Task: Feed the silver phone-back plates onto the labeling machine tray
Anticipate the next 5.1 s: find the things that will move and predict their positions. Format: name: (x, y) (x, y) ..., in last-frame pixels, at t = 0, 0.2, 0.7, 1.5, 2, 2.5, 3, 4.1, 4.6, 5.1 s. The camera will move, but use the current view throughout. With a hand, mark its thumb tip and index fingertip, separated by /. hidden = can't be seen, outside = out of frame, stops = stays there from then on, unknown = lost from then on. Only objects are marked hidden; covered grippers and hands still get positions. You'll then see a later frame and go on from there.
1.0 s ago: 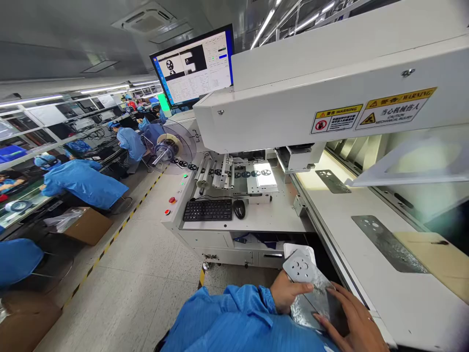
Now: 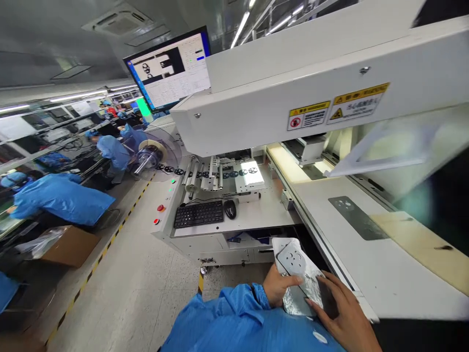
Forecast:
silver phone-back plate: (303, 277) (314, 274) (358, 275) (342, 281) (340, 279) (347, 281) (349, 280) (408, 268) (417, 261) (418, 256)
left hand: (305, 282)/(299, 265) (306, 280)/(301, 267) (311, 282)/(306, 272) (305, 271)/(299, 263) (305, 272)/(300, 263) (307, 274)/(300, 263) (306, 273)/(300, 261) (315, 279)/(311, 268) (316, 277)/(313, 269) (312, 275)/(309, 266)
right hand: (311, 296)/(315, 276) (313, 297)/(317, 278) (337, 299)/(341, 282) (322, 306)/(324, 285) stops

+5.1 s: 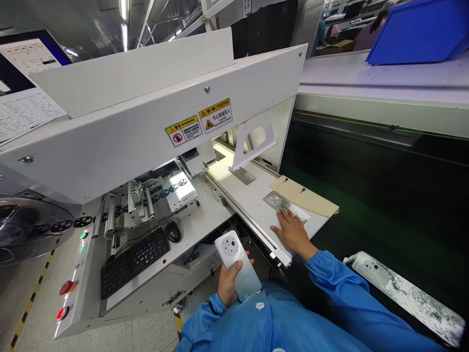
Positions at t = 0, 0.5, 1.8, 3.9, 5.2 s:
silver phone-back plate: (286, 207) (247, 192) stops
silver phone-back plate: (237, 265) (238, 265) (244, 267) (251, 264) (247, 262)
right hand: (272, 224)/(275, 213) (266, 233)/(266, 223) (254, 268)/(260, 274) (258, 293)/(256, 257) (257, 281)/(255, 256)

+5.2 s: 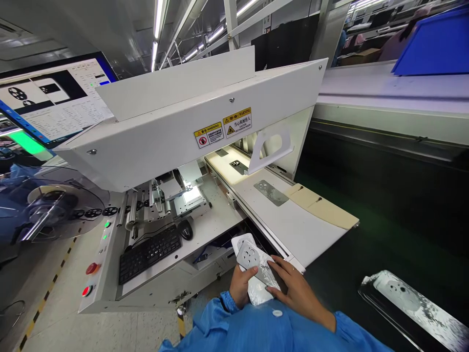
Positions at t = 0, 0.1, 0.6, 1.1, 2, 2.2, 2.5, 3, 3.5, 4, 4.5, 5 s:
silver phone-back plate: (258, 265) (257, 264) (253, 266) (256, 266) (299, 232) (305, 225) (300, 220) (305, 216) (304, 212) (304, 212) (281, 197) (281, 197)
left hand: (258, 266)/(253, 253) (258, 266)/(253, 253) (257, 266)/(253, 254) (257, 266)/(252, 252) (257, 264)/(256, 252) (257, 264)/(256, 251) (256, 263)/(256, 251) (256, 263)/(256, 253) (255, 263)/(256, 255) (256, 264)/(257, 255) (246, 259)/(257, 255) (248, 259)/(249, 252)
right hand: (267, 286)/(266, 261) (268, 286)/(266, 261) (267, 286)/(266, 261) (267, 286)/(266, 261) (303, 247)/(305, 233) (309, 240)/(311, 229) (297, 243)/(297, 230) (288, 238)/(291, 226) (285, 234)/(290, 222) (285, 232)/(289, 221) (273, 260)/(269, 253) (265, 277)/(268, 275)

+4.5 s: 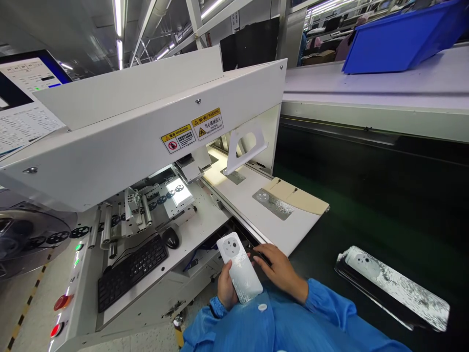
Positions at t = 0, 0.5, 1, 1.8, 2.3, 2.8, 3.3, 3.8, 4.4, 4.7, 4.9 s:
left hand: (231, 258)/(243, 253) (234, 258)/(235, 251) (234, 258)/(234, 250) (237, 260)/(236, 250) stops
right hand: (257, 255)/(253, 249) (252, 272)/(255, 270) (258, 260)/(253, 262) (250, 284)/(248, 250) stops

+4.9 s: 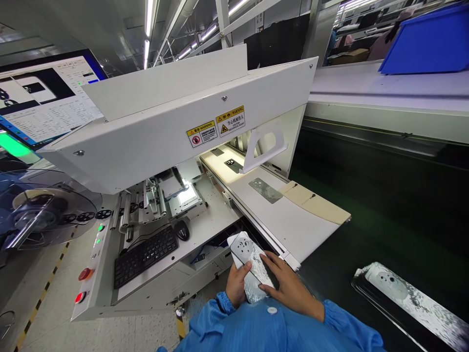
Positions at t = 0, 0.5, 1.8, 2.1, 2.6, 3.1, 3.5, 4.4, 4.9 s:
silver phone-back plate: (254, 260) (253, 259) (286, 224) (293, 220) (293, 213) (293, 209) (293, 208) (266, 191) (266, 191)
right hand: (260, 284)/(258, 253) (259, 284)/(258, 253) (289, 243)/(289, 226) (299, 235)/(299, 221) (278, 236)/(281, 223) (279, 230)/(282, 217) (279, 227)/(282, 215) (259, 268)/(259, 264) (267, 258)/(265, 262)

